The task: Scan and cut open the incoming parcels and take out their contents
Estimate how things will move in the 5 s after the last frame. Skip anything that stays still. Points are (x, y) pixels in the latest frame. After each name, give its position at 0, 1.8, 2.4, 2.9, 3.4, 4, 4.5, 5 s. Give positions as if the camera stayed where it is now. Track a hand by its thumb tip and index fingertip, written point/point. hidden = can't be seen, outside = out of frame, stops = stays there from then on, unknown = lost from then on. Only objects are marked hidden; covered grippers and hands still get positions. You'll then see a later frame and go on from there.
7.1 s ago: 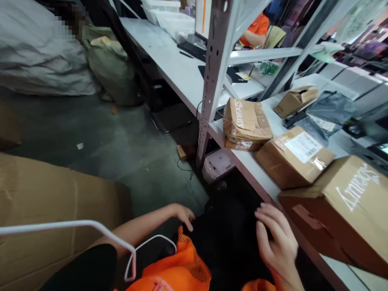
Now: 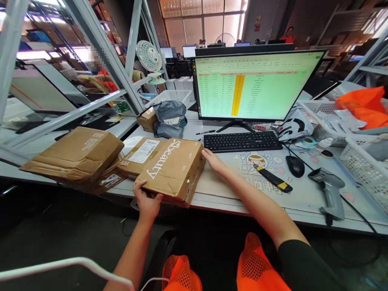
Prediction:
brown cardboard box with green printed tape: (172, 171) (219, 169) (219, 165) (208, 166) (203, 165) (203, 166) (201, 166) (173, 173)
grey barcode scanner: (329, 191) (328, 220) (313, 227) (337, 181) (338, 189) stops
black and yellow utility knife: (273, 179) (273, 179) (273, 179) (273, 179) (273, 179) (266, 183) (236, 199) (287, 193)
left hand: (164, 194)/(145, 184) (200, 185)/(195, 174) (200, 183)/(195, 171) (208, 183)/(205, 164) (201, 191)/(207, 178) (208, 194)/(210, 183) (206, 196)/(206, 193) (155, 195)/(154, 186)
right hand: (201, 147)/(198, 148) (306, 219)/(307, 225) (296, 221)/(301, 219) (325, 179)/(327, 177) (259, 143)/(263, 141) (265, 189)/(264, 176) (247, 201)/(243, 186) (284, 197)/(286, 187)

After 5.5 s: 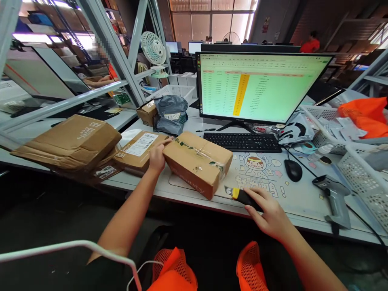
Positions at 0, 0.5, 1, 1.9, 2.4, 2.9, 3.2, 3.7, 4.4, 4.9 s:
brown cardboard box with green printed tape: (198, 163) (201, 154) (202, 158) (218, 180) (211, 182) (213, 183) (217, 182) (218, 176) (221, 174) (225, 180)
black and yellow utility knife: (245, 198) (237, 180) (240, 176) (217, 188) (275, 172) (285, 174) (291, 175) (235, 176) (259, 174) (283, 175)
left hand: (161, 146)/(170, 144) (212, 180)/(212, 167) (213, 179)/(213, 168) (201, 210)/(192, 188) (196, 207)/(186, 189) (199, 207)/(190, 192) (199, 206)/(191, 190) (213, 203)/(218, 189) (213, 197)/(217, 186) (234, 182)/(230, 175)
right hand: (249, 205)/(244, 190) (242, 184)/(238, 170) (244, 182)/(239, 170) (223, 195)/(217, 183) (271, 180)/(272, 178) unknown

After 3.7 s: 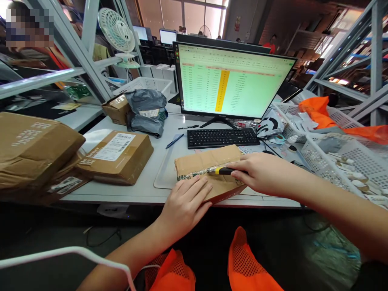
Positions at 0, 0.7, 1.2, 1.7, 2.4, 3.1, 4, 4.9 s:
brown cardboard box with green printed tape: (211, 173) (213, 170) (218, 175) (219, 178) (228, 179) (215, 180) (204, 182) (205, 188)
black and yellow utility knife: (226, 171) (246, 166) (264, 164) (262, 171) stops
left hand: (209, 200)/(213, 185) (208, 194)/(211, 183) (227, 176)/(222, 170) (246, 163)/(247, 153) (250, 156)/(248, 158) (227, 153)/(240, 144) (212, 148)/(216, 149) (163, 203)/(142, 209)
right hand: (234, 172)/(227, 171) (249, 166)/(247, 164) (266, 165)/(263, 162) (251, 165)/(246, 157) (258, 166)/(251, 155) (249, 169)/(244, 157) (223, 192)/(243, 187) (234, 172)/(236, 169)

